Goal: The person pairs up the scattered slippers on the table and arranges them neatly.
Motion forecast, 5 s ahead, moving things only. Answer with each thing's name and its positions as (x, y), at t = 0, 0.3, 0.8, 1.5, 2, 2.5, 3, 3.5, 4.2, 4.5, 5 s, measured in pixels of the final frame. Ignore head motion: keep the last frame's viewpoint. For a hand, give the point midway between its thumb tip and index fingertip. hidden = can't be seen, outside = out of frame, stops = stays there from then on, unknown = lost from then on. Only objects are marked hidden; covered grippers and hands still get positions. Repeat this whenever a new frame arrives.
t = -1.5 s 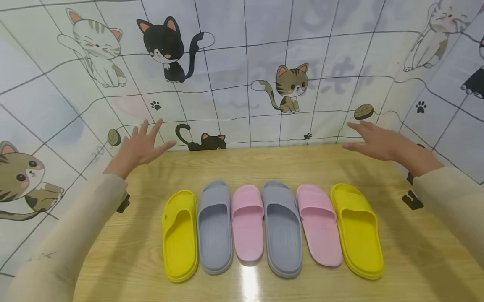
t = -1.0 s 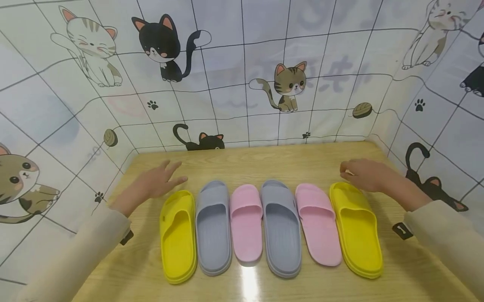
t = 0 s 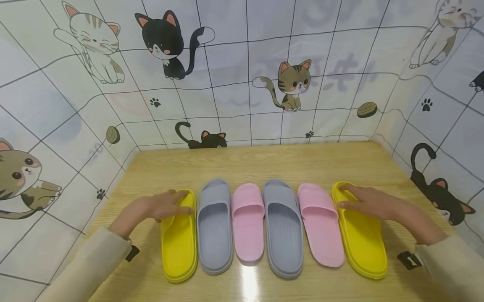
yellow slipper: (179, 235) (177, 233) (178, 224) (178, 213) (176, 204) (172, 197) (171, 193) (171, 191) (173, 184) (174, 181) (174, 179)
yellow slipper: (360, 229) (360, 225) (361, 213) (363, 206) (363, 200) (362, 191) (361, 184) (361, 183) (360, 180) (359, 177) (356, 172)
left hand: (194, 203) (193, 201) (193, 193) (191, 184) (189, 177) (183, 170) (182, 168) (186, 179) (182, 174) (184, 173) (184, 171)
right hand: (341, 196) (340, 192) (342, 185) (341, 180) (344, 176) (345, 170) (349, 167) (356, 181) (356, 177) (355, 171) (351, 164)

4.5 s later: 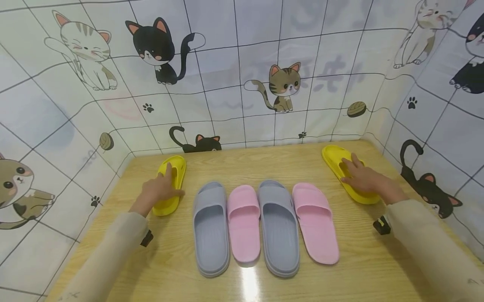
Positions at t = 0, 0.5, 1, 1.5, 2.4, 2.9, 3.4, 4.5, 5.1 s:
yellow slipper: (169, 185) (169, 184) (170, 180) (172, 178) (175, 175) (182, 174) (191, 173) (204, 171) (211, 170)
yellow slipper: (351, 174) (348, 170) (346, 166) stops
left hand: (179, 178) (179, 176) (180, 172) (181, 169) (185, 167) (192, 165) (201, 163) (215, 162) (224, 161)
right hand: (347, 169) (344, 163) (341, 160) stops

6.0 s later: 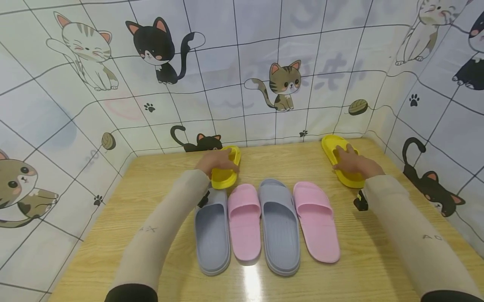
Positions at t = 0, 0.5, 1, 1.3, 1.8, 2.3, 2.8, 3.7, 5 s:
yellow slipper: (226, 168) (232, 168) (236, 168) (240, 168) (246, 168) (252, 167) (257, 166) (269, 166) (284, 165)
left hand: (238, 158) (244, 158) (248, 160) (252, 159) (258, 159) (264, 159) (270, 159) (281, 159) (296, 154)

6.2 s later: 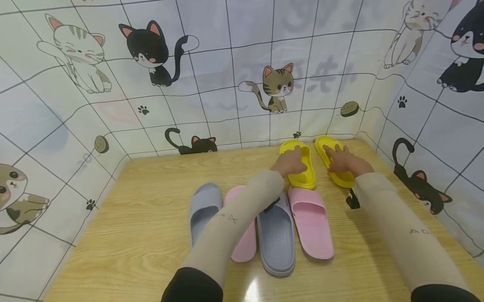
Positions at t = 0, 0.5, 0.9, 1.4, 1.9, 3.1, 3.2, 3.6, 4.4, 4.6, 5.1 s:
yellow slipper: (299, 164) (300, 164) (310, 163) (313, 164) stops
pink slipper: (245, 232) (245, 232) (245, 232) (245, 232) (245, 232) (245, 232) (245, 232) (245, 232) (237, 218) (235, 219) (228, 221)
gray slipper: (203, 216) (203, 216) (203, 216) (203, 216) (203, 216) (203, 216) (203, 216) (203, 216) (203, 216) (203, 216) (199, 228)
gray slipper: (276, 228) (276, 228) (276, 228) (276, 228) (276, 228) (276, 228) (276, 228) (276, 228) (276, 228) (276, 228) (266, 229)
left hand: (305, 159) (302, 163) (309, 164) (313, 170) (317, 166) (276, 153) (267, 156) (252, 180) (247, 198) (246, 198) (237, 202)
right hand: (330, 158) (330, 159) (331, 158) (334, 158) (335, 154) (311, 160) (306, 169) (300, 193) (300, 196) (299, 195) (291, 198)

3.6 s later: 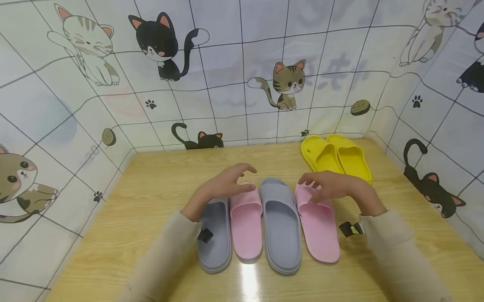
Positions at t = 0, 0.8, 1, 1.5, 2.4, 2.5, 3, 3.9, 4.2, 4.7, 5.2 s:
pink slipper: (246, 221) (246, 222) (244, 222) (235, 226) (233, 218) (233, 214) (233, 213) (234, 213) (234, 209) (234, 205) (234, 203)
pink slipper: (318, 221) (317, 222) (316, 221) (307, 225) (304, 214) (303, 211) (302, 209) (303, 209) (302, 209) (298, 200) (296, 196)
gray slipper: (214, 227) (214, 227) (214, 227) (208, 230) (205, 234) stops
gray slipper: (281, 225) (281, 225) (281, 225) (271, 229) stops
left hand: (259, 179) (253, 197) (252, 197) (243, 200) (237, 195) (237, 193) (235, 192) (248, 214) stops
right hand: (308, 194) (307, 197) (306, 196) (298, 199) (298, 191) (298, 189) (292, 192) (291, 201) (288, 207) (286, 202) (290, 201)

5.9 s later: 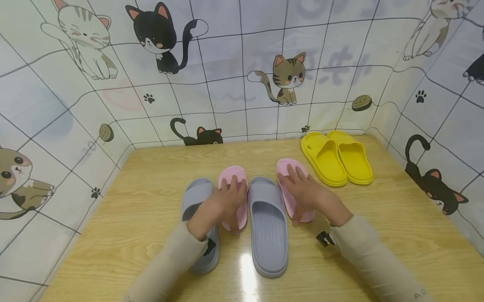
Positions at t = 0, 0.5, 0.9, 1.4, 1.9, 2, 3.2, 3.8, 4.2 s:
pink slipper: (233, 198) (233, 196) (233, 194) (232, 188) (232, 182) (232, 181) (233, 170) (235, 166) (237, 161)
pink slipper: (296, 190) (295, 189) (295, 189) (295, 184) (295, 178) (295, 177) (294, 165) stops
left hand: (245, 207) (246, 205) (246, 202) (244, 196) (244, 189) (244, 188) (243, 176) (244, 171) (247, 168)
right hand: (289, 198) (290, 199) (289, 198) (289, 193) (290, 186) (291, 184) (289, 172) (288, 170) (287, 169)

